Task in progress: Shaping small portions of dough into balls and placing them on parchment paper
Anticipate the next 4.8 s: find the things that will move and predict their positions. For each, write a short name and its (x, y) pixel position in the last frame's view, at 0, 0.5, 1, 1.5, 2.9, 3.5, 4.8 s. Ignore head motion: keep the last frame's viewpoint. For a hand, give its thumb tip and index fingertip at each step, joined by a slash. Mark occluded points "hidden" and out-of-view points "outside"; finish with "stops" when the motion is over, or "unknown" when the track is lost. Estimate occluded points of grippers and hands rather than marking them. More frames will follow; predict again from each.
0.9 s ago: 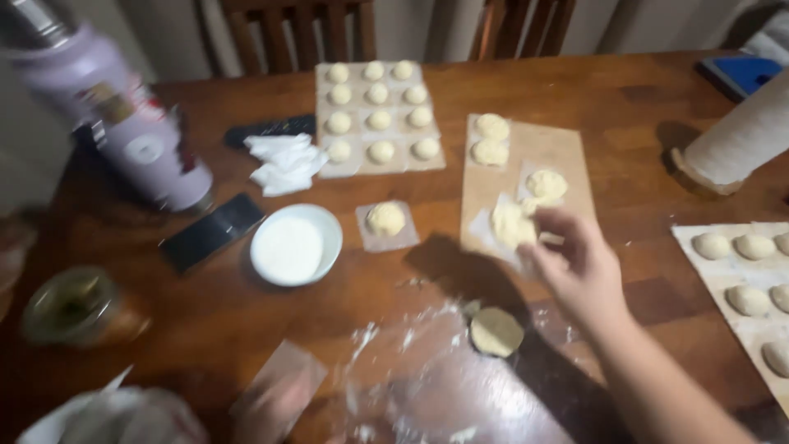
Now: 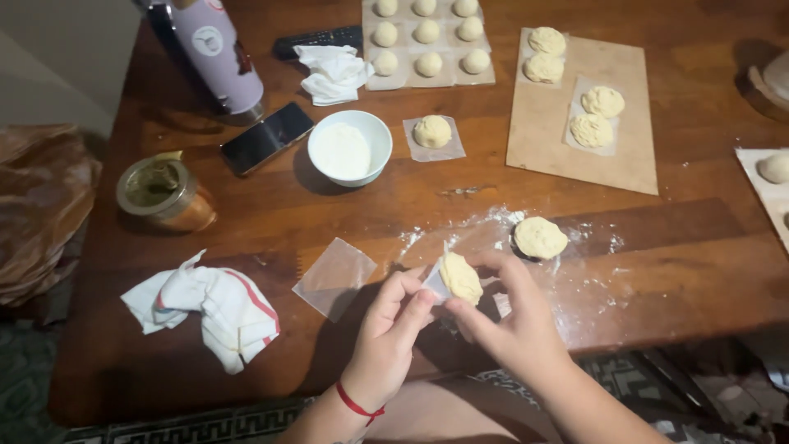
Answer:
flattened dough portion: (460, 277) (463, 283) (470, 264) (464, 261) (468, 247) (450, 303) (491, 291)
flattened dough portion: (540, 237) (540, 237) (540, 237) (540, 237) (540, 237) (540, 237) (564, 237)
translucent parchment square: (436, 281) (437, 321) (328, 295) (326, 288) (321, 283) stops
left hand: (427, 294)/(432, 306) (399, 296)/(398, 313) (285, 281)/(284, 289) (312, 333)/(305, 306) (318, 332)/(306, 301) (321, 334)/(310, 302) (319, 327)/(308, 300)
right hand: (451, 306)/(469, 266) (478, 279)/(476, 269) (481, 269)/(484, 240) (345, 325)/(324, 280) (474, 262)/(473, 250) (453, 331)/(445, 303) (578, 261)/(551, 245)

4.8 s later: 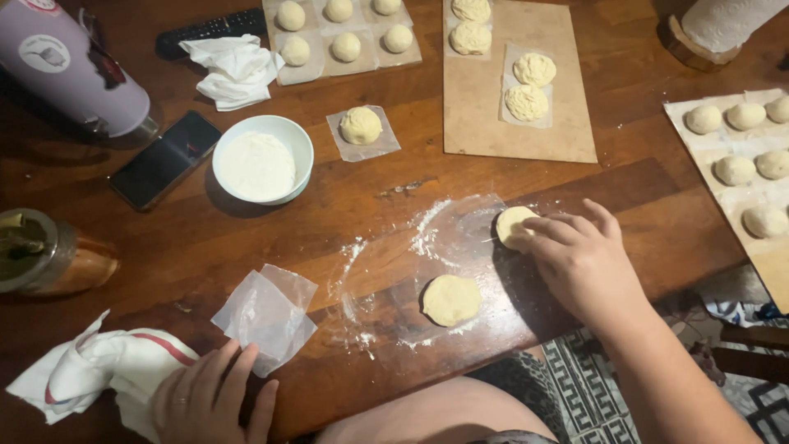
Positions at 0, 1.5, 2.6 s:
flattened dough portion: (451, 300) (451, 300) (414, 277)
left hand: (269, 378)/(251, 349) (429, 342)/(410, 282) (426, 298)/(422, 263)
right hand: (534, 255)/(506, 242) (479, 293)/(466, 283) (428, 318)/(440, 284)

